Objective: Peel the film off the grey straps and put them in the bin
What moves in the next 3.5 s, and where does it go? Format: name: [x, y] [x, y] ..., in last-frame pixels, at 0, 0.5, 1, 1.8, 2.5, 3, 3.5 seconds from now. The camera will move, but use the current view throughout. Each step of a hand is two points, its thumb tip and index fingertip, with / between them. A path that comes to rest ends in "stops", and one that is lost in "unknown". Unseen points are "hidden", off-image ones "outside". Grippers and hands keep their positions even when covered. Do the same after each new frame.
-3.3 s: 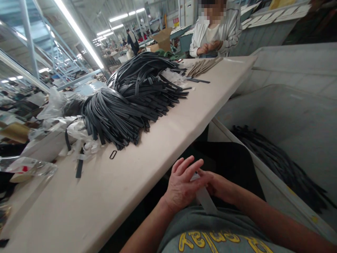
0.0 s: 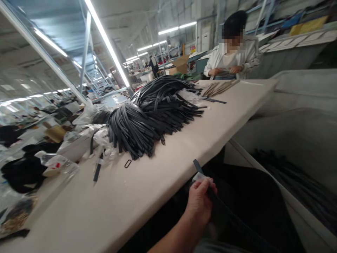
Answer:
translucent plastic film sleeve: [199, 178] [193, 190] [199, 198] [197, 199] [207, 198] [215, 201] [220, 204]
dark grey strap: [221, 207] [215, 197] [233, 228] [230, 229] [236, 222] [236, 221] [244, 228]
dark grey strap: hidden [213, 186] [242, 218] [234, 215] [232, 204] [231, 207] hidden
left hand: [208, 178]/[208, 180] [203, 192]/[203, 192] [201, 197]/[203, 200] [204, 200]/[206, 205] [216, 204]/[219, 207] [223, 207]/[225, 210] [219, 204]/[222, 207]

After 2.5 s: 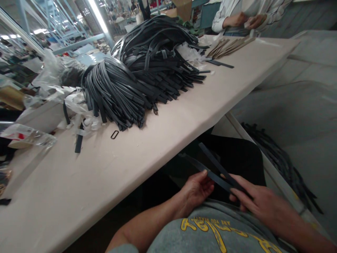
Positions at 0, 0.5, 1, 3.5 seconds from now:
translucent plastic film sleeve: [197, 164] [204, 167] [208, 169] [268, 229]
dark grey strap: [221, 183] [221, 182] [227, 187] [268, 229]
dark grey strap: [221, 169] [219, 171] hidden outside
left hand: [205, 169]/[207, 172] [211, 172]/[212, 173] [207, 169]/[210, 171] [268, 184]/[269, 187]

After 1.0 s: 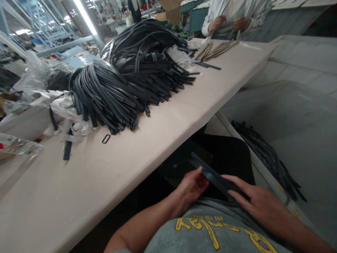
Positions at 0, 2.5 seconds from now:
translucent plastic film sleeve: [201, 167] [255, 221]
dark grey strap: [219, 183] [255, 221]
left hand: [200, 167]/[203, 170] [254, 178]/[256, 181]

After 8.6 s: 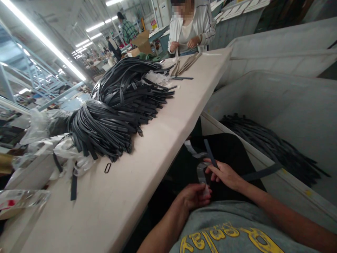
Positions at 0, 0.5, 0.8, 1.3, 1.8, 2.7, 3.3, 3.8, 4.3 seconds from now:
dark grey strap: [212, 159] [210, 186] [206, 188] [205, 188] [206, 186] [212, 181] [210, 178] [211, 177] [215, 178]
translucent plastic film sleeve: [202, 172] [183, 169] [183, 172] [181, 171] [183, 170] [189, 171] [197, 175] [197, 172] [195, 172]
left hand: [206, 186]/[209, 190] [183, 168]/[185, 169] [183, 168]/[185, 169] [183, 168]/[185, 169] [183, 168]/[186, 169] [193, 171]/[195, 172] [199, 174]/[203, 174] [196, 171]/[200, 171] [202, 172]/[205, 173]
right hand: [207, 165]/[203, 162] [213, 191]/[226, 208] [209, 194]/[222, 212] [210, 196]/[221, 212] [209, 192]/[220, 209] [212, 181]/[206, 173] [211, 178]/[206, 169] [212, 176]/[208, 168] [214, 178]/[208, 170]

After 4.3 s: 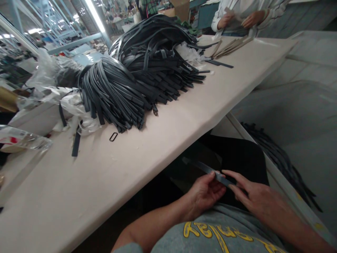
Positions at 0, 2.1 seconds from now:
dark grey strap: [227, 182] [259, 240]
translucent plastic film sleeve: [205, 169] [259, 240]
left hand: [212, 172]/[216, 173] [248, 169]/[253, 174]
right hand: [228, 182]/[221, 172] outside/[317, 175]

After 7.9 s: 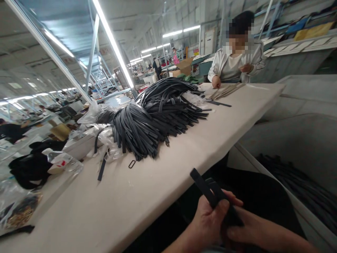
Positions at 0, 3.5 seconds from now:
bunch of dark grey straps: [219, 200] [212, 157]
right hand: [225, 236]/[213, 223] [210, 160]/[203, 165]

